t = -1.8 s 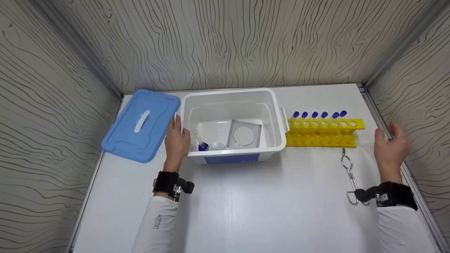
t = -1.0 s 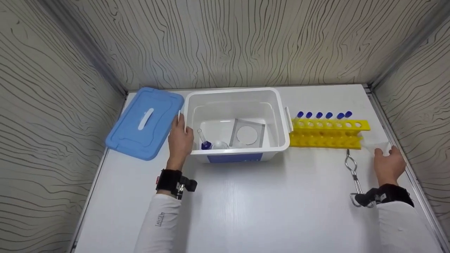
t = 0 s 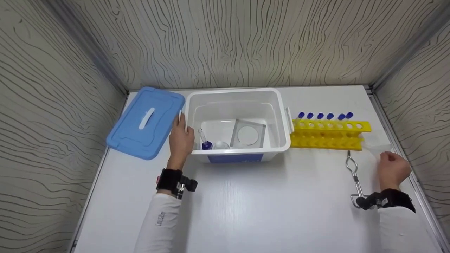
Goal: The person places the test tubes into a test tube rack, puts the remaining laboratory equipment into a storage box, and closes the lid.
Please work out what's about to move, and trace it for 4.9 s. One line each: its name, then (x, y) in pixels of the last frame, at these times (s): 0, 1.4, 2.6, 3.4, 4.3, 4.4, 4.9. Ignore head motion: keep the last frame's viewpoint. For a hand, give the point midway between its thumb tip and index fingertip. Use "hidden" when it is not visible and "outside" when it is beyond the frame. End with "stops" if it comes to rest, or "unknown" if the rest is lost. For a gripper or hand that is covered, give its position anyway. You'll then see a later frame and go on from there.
translucent plastic funnel: (379, 150) (374, 80) (277, 105) hidden (250, 142) stops
right hand: (390, 159) (380, 96) (275, 112) (272, 134) (268, 130) (270, 128) (306, 116)

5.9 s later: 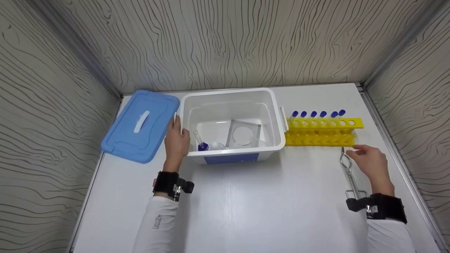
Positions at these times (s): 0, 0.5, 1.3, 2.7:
right hand: (355, 154) (356, 175) (355, 185) unknown

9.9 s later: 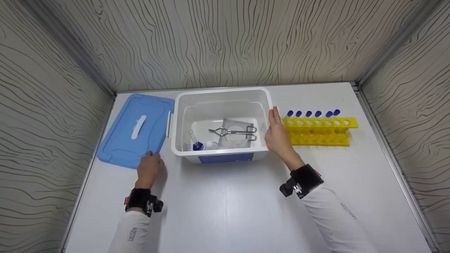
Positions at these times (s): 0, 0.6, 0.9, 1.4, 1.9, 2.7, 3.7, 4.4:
blue box lid with white handle: (138, 130) (141, 139) (145, 146) (145, 146) (148, 149) (142, 154) (118, 127) (149, 111)
left hand: (165, 165) (171, 173) (172, 171) (155, 152) (154, 152) (150, 159) (123, 131) (152, 116)

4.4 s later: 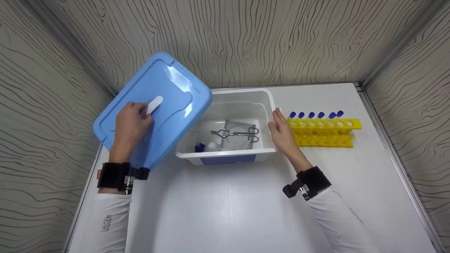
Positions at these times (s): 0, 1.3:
blue box lid with white handle: (151, 112) (223, 121)
left hand: (154, 118) (224, 124)
right hand: (278, 122) (291, 119)

